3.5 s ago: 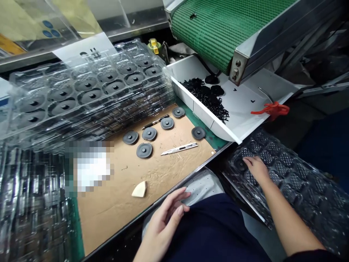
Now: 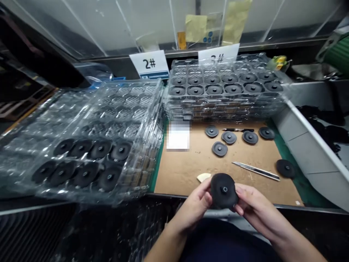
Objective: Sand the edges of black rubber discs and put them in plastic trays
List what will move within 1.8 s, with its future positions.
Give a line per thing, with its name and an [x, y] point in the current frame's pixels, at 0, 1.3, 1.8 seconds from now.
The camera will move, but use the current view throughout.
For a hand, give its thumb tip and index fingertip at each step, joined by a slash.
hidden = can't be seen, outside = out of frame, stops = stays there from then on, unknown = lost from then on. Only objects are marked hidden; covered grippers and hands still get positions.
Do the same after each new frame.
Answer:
black rubber disc: [224, 191] [172, 200] [183, 203]
cream wedge-shaped sanding sponge: [203, 177] [200, 182] [180, 191]
left hand: [209, 194]/[221, 178] [161, 202]/[169, 186] [179, 205]/[182, 183]
right hand: [234, 189]/[233, 205] [201, 185]/[200, 178] [193, 197]/[184, 186]

